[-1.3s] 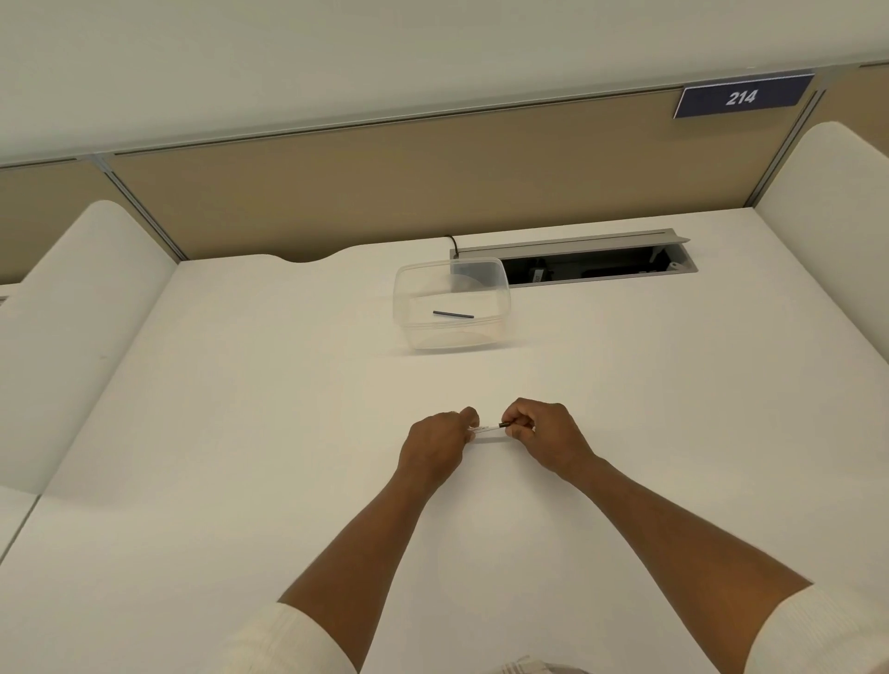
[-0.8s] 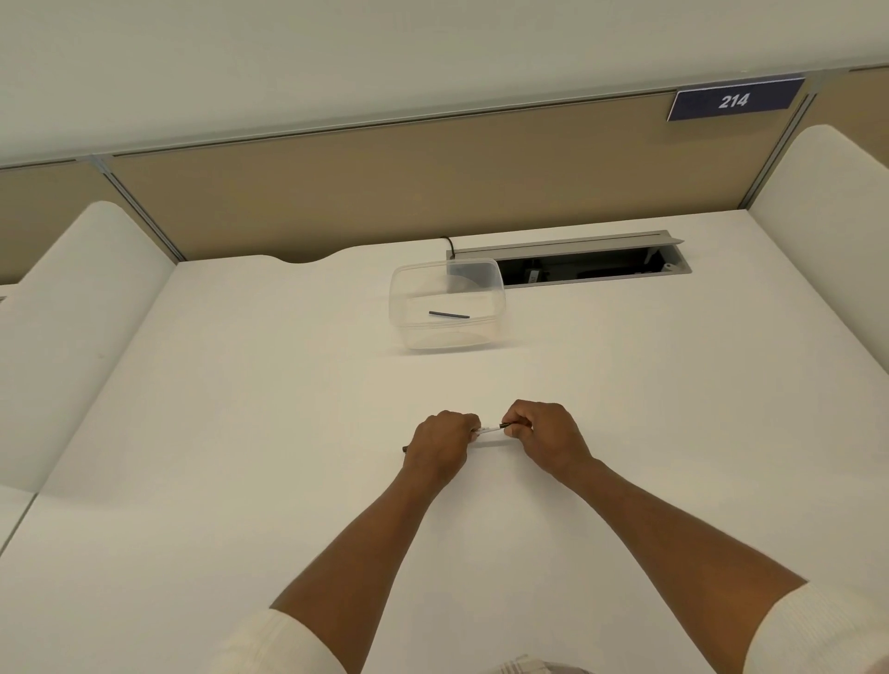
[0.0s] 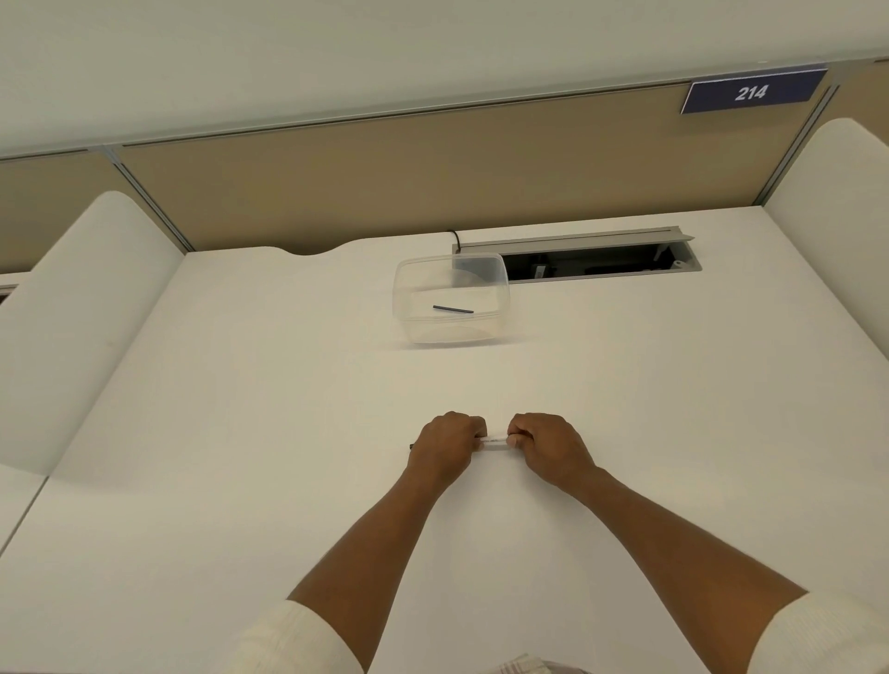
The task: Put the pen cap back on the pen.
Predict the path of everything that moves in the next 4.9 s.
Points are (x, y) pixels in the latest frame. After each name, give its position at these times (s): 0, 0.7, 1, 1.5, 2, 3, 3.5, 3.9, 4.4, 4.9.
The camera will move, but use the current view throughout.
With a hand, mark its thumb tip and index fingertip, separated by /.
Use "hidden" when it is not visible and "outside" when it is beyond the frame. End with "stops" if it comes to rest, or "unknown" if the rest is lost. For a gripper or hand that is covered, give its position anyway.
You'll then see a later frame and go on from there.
white pen with black ends: (469, 441) (472, 441) (472, 443) (474, 445) (471, 442) (468, 443) (466, 440) (465, 439) (468, 431) (469, 418)
left hand: (464, 439)/(475, 442) (471, 446)/(469, 440) (461, 440)/(465, 447) (467, 442)/(474, 442) (468, 443)/(469, 439) (466, 444)/(467, 440) (465, 437)/(466, 438) (463, 441)/(464, 437) (463, 428)/(466, 431) (473, 418)/(475, 417)
right hand: (517, 438)/(517, 446) (513, 439)/(513, 455) (505, 440)/(519, 455) (506, 433)/(530, 452) (502, 431)/(514, 457) (500, 431)/(508, 457) (500, 432)/(522, 451) (493, 435)/(505, 461) (500, 424)/(518, 453) (495, 427)/(496, 439)

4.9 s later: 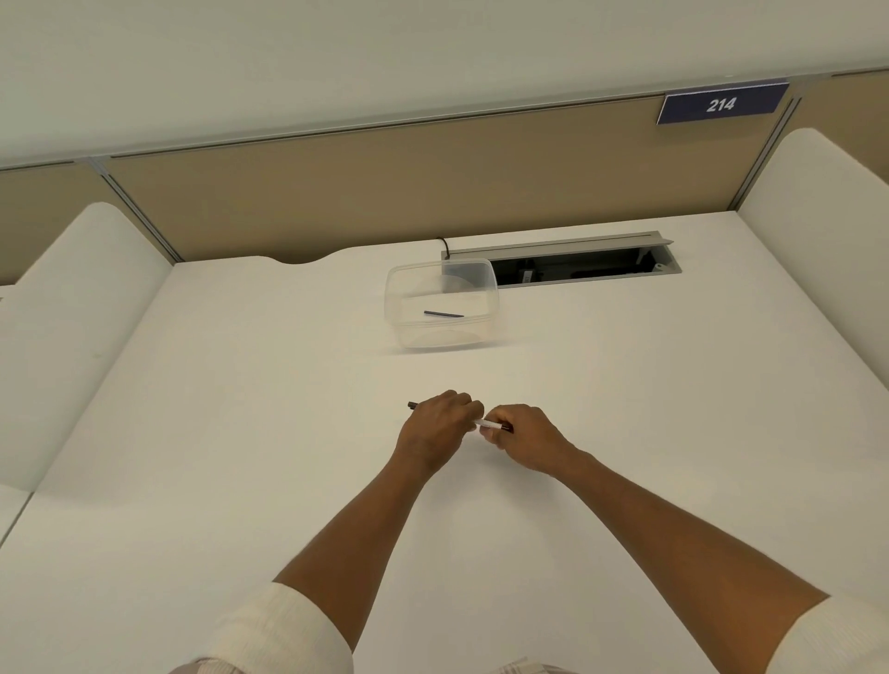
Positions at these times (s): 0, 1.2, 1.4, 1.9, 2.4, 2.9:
white pen with black ends: (463, 418) (490, 408) (492, 413) (493, 411) (494, 414) (496, 418)
black pen cap: hidden (470, 378) (475, 380) (485, 376) stops
left hand: (466, 418)/(469, 418) (477, 393)/(470, 359) (482, 398)/(480, 358) (489, 400)/(484, 358) (490, 403)/(486, 360) (469, 401)/(467, 367)
right hand: (488, 427)/(490, 439) (503, 435)/(498, 396) (502, 440)/(501, 400) (494, 443)/(501, 405) (490, 443)/(500, 408) (503, 430)/(514, 407)

